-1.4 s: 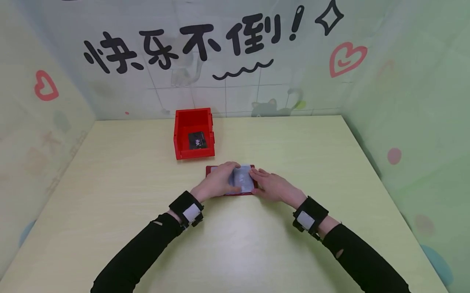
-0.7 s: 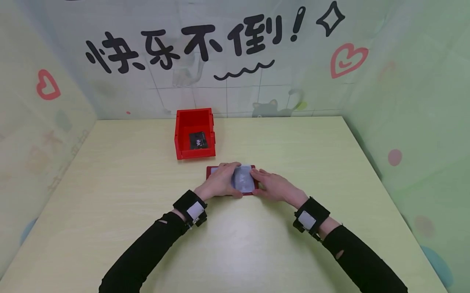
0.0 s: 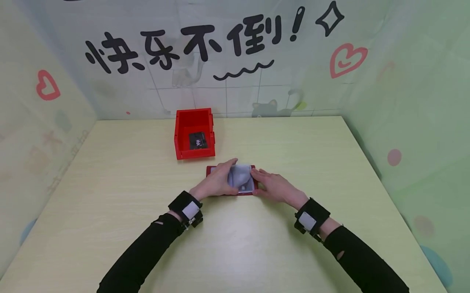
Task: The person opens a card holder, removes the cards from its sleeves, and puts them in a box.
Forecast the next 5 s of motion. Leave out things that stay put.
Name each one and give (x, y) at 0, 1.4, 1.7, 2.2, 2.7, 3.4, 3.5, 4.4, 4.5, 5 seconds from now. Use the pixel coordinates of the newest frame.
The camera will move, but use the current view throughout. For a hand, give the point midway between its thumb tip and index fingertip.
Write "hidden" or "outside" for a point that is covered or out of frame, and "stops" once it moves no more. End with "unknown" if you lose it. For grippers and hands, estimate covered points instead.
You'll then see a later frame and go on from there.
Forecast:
black VIP card: hidden (243, 179) (243, 179) (243, 179) (243, 179) (244, 179) (243, 179) (240, 178) (238, 178) (226, 174)
left hand: (236, 173) (225, 176) (228, 175) (233, 175) (233, 176) (234, 176) (233, 176) (230, 176) (229, 175) (222, 167)

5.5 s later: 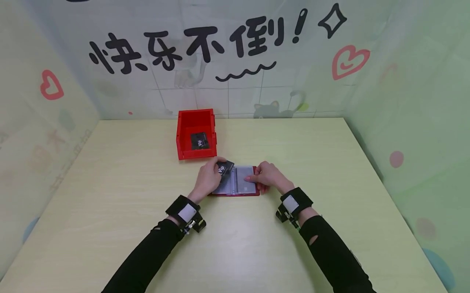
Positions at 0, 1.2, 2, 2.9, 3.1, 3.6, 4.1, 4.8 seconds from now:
black VIP card: (223, 173) (196, 132) (199, 138) (199, 141) stops
left hand: (219, 162) (198, 137) (204, 146) (209, 142) (224, 155) (242, 184) (242, 183) (235, 170)

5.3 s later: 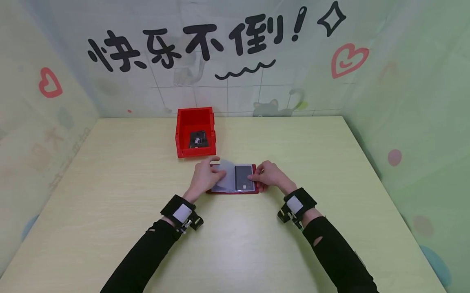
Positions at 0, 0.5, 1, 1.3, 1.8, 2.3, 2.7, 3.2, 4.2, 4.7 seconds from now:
left hand: (221, 164) (216, 168) (227, 173) (232, 170) (234, 172) (233, 173) (231, 173) (231, 172) (229, 174) (233, 177)

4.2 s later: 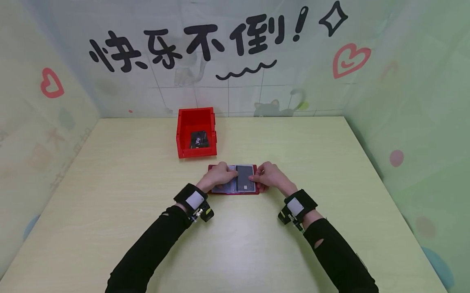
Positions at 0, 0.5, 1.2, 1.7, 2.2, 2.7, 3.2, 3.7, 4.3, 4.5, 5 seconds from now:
plain black chip card: (245, 178) (245, 178) (241, 178) (238, 178) (228, 175) (215, 163) (198, 142) (200, 135) stops
left hand: (230, 175) (233, 177) (231, 177) (230, 176) (222, 172) (209, 156) (192, 140) (198, 139) (205, 146) stops

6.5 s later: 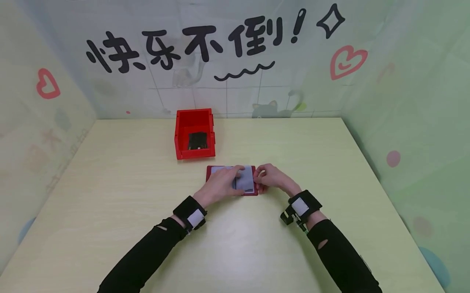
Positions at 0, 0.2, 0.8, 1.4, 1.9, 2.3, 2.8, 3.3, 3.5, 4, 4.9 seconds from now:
left hand: (241, 179) (237, 170) (219, 167) (221, 174) (233, 175) (234, 174) (233, 175) (229, 174) stops

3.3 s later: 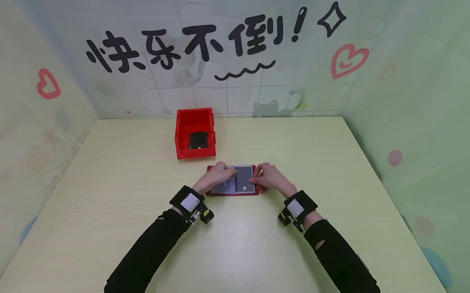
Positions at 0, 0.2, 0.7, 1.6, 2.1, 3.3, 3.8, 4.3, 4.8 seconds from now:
plain black chip card: (245, 179) (245, 179) (245, 179) (245, 179) (244, 179) (238, 178) (231, 176) (217, 167) (199, 152)
left hand: (230, 173) (230, 173) (230, 173) (231, 172) (230, 175) (227, 175) (223, 170) (212, 160) (200, 148)

